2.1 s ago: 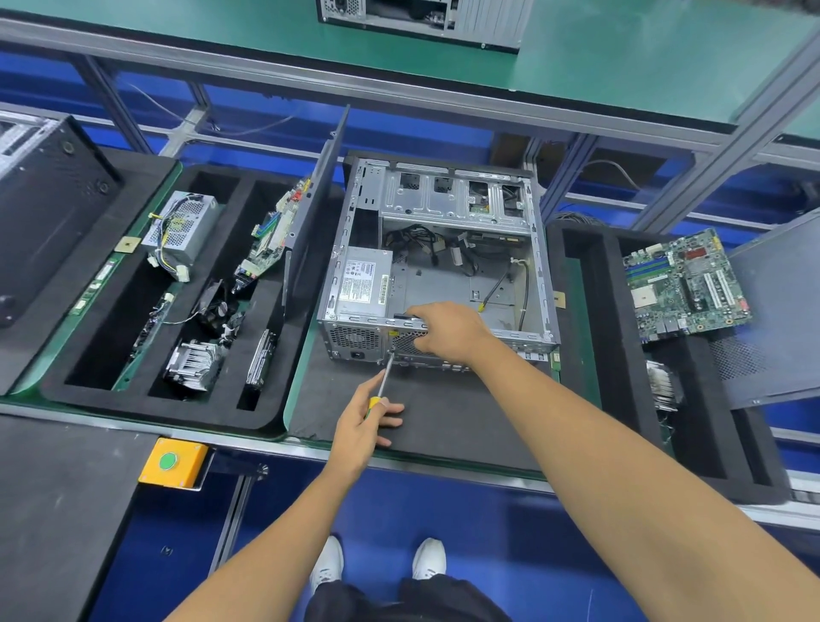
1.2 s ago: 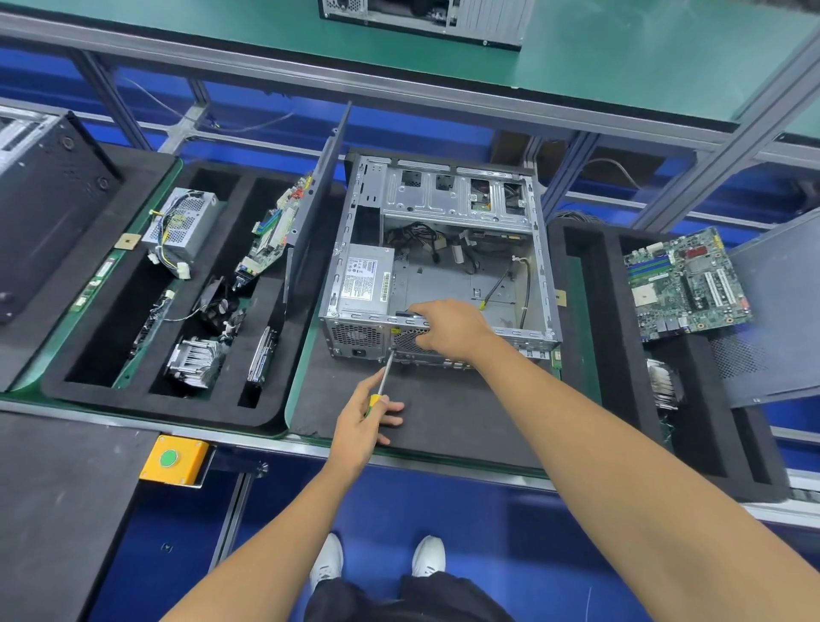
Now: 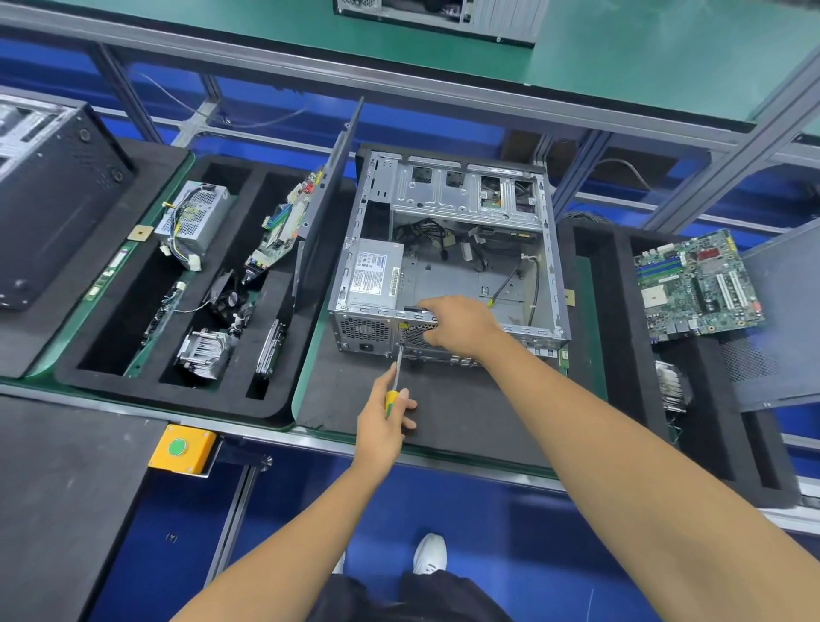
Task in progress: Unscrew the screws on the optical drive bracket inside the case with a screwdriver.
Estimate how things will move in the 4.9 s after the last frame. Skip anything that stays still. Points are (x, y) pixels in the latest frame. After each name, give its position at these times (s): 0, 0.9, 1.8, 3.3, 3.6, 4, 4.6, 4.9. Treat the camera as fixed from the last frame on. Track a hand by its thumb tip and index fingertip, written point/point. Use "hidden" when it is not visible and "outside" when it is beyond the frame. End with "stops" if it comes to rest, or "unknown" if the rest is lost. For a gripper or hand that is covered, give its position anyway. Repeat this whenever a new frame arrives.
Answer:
left hand: (403, 391)/(397, 366) (404, 387)/(383, 407) (401, 389)/(385, 409) (394, 391)/(412, 406) (402, 389)/(397, 399) (401, 391)/(403, 410) (410, 394)/(393, 407) (387, 389)/(404, 407)

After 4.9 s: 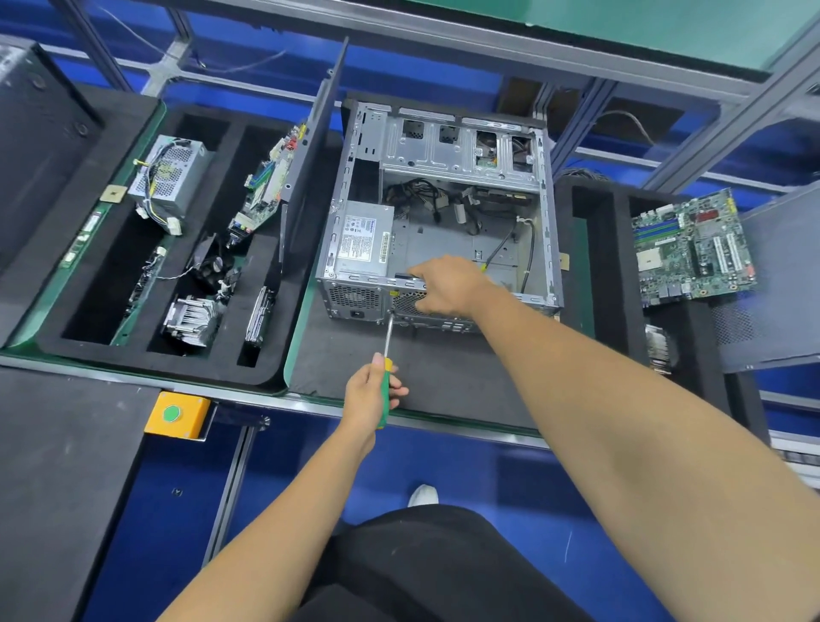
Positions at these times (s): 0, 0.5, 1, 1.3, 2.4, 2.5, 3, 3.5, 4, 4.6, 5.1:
left hand: (379, 356)/(396, 373) (392, 361)/(375, 371) (378, 356)/(402, 373) (404, 364)/(388, 374) (377, 357)/(403, 370) (388, 354)/(388, 369) (379, 355)/(392, 365) (379, 361)/(405, 373) (392, 363)/(393, 378) (391, 363)/(388, 374) (377, 364)/(394, 378)

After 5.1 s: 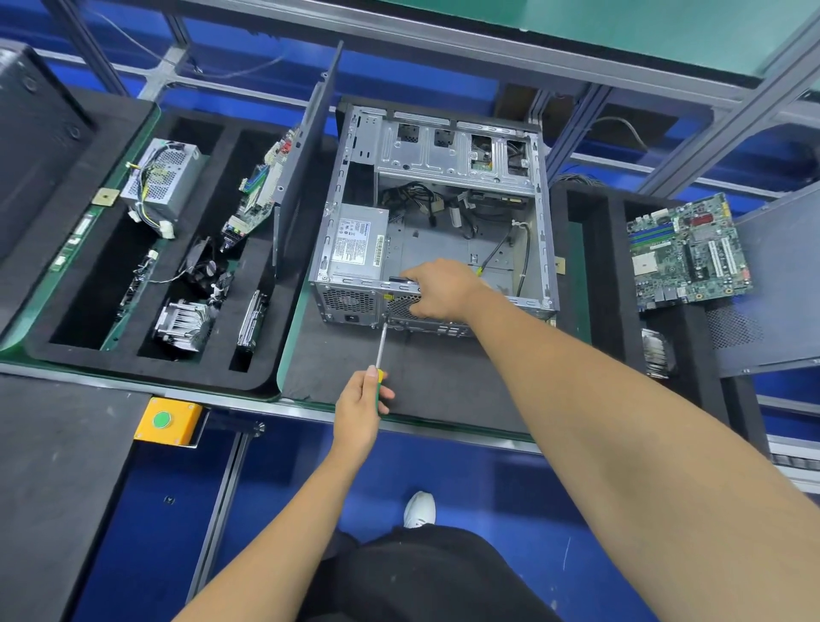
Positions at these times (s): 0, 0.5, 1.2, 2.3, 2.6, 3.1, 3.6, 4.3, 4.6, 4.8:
yellow and green screwdriver: (379, 373) (372, 371) (388, 324) (429, 307) (427, 309) (420, 316) (397, 345) (380, 346) stops
left hand: (372, 369)/(388, 383) (373, 370)/(381, 389) (382, 331)/(391, 345) (437, 305)/(430, 327) (437, 306)/(428, 328) (426, 313)/(421, 334) (400, 347)/(403, 364) (381, 346)/(386, 367) stops
right hand: (414, 303)/(405, 280) (414, 304)/(403, 281) (413, 277)/(403, 274) (606, 372)/(597, 379) (595, 390)/(587, 392) (587, 391)/(585, 390) (592, 235)/(575, 235) (408, 295)/(386, 278) stops

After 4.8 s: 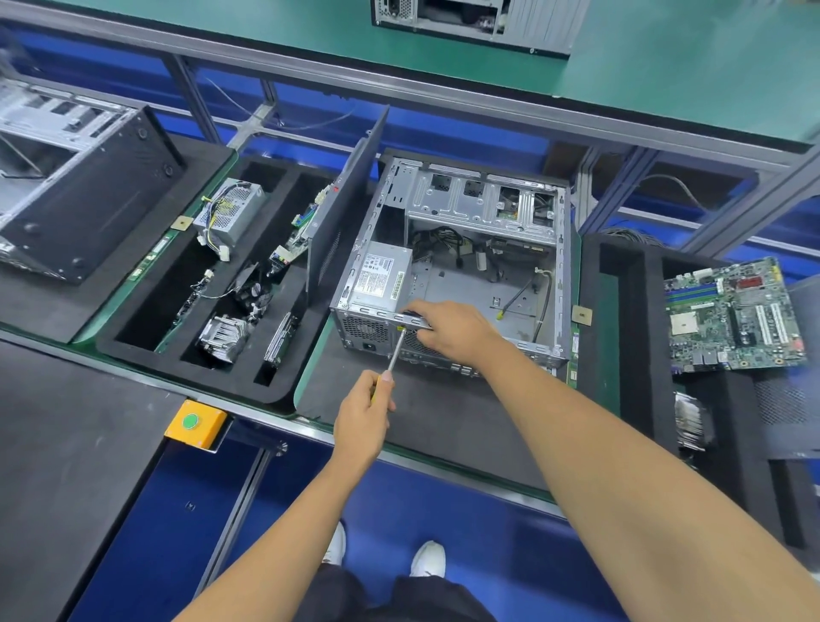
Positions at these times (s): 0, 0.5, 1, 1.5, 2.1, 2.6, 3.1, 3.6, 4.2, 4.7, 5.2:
yellow and green screwdriver: (387, 373) (386, 374) (384, 373) (377, 378) (369, 381) (375, 354) (371, 380) (384, 387) (389, 388) (386, 384) (381, 383)
left hand: (387, 375)/(389, 396) (385, 374)/(389, 396) (383, 373)/(388, 394) (380, 371)/(369, 398) (372, 357)/(381, 386) (374, 350)/(362, 371) (386, 373)/(366, 384) (376, 366)/(399, 393) (390, 365)/(404, 391) (405, 377)/(378, 391) (380, 359)/(390, 382)

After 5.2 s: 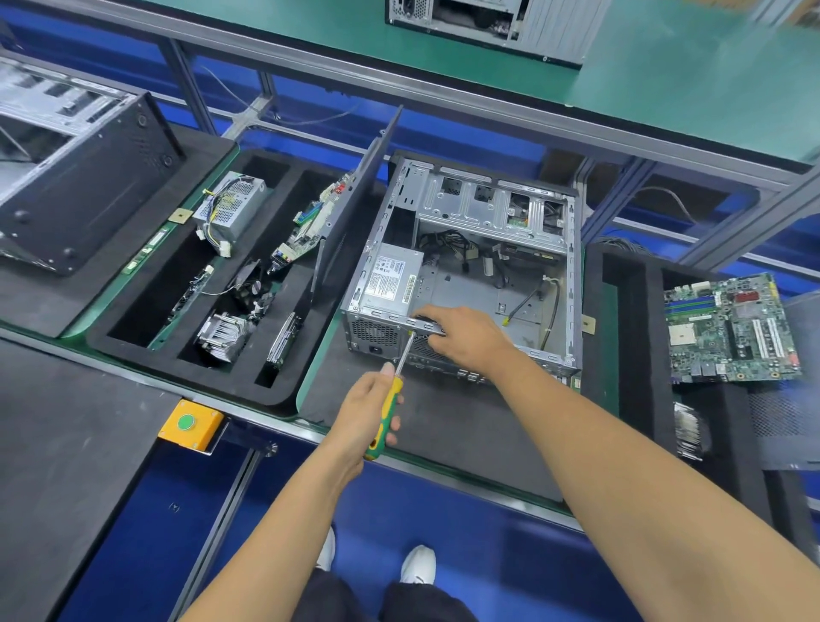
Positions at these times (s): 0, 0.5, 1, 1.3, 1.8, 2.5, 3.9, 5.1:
left hand: (392, 364)/(400, 387) (393, 373)/(405, 398) (411, 386)/(386, 400) (397, 377)/(412, 402) (411, 393)/(385, 397) (413, 385)/(398, 399) (400, 374)/(402, 393) (392, 378)/(421, 399)

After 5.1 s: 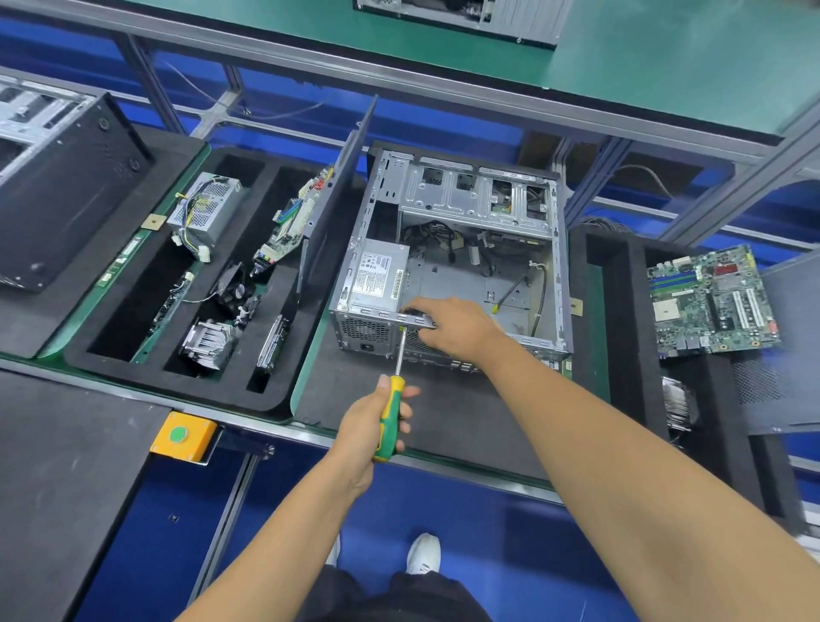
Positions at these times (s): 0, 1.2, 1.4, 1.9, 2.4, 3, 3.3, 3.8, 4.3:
yellow and green screwdriver: (396, 390) (391, 389) (390, 389) (388, 389) (395, 387) (377, 338) (375, 337) (378, 341) (378, 343)
left hand: (386, 375)/(417, 394) (379, 372)/(406, 382) (408, 383)/(390, 385) (405, 378)/(391, 376) (388, 365)/(403, 372) (413, 325)/(390, 332) (408, 326)/(384, 329) stops

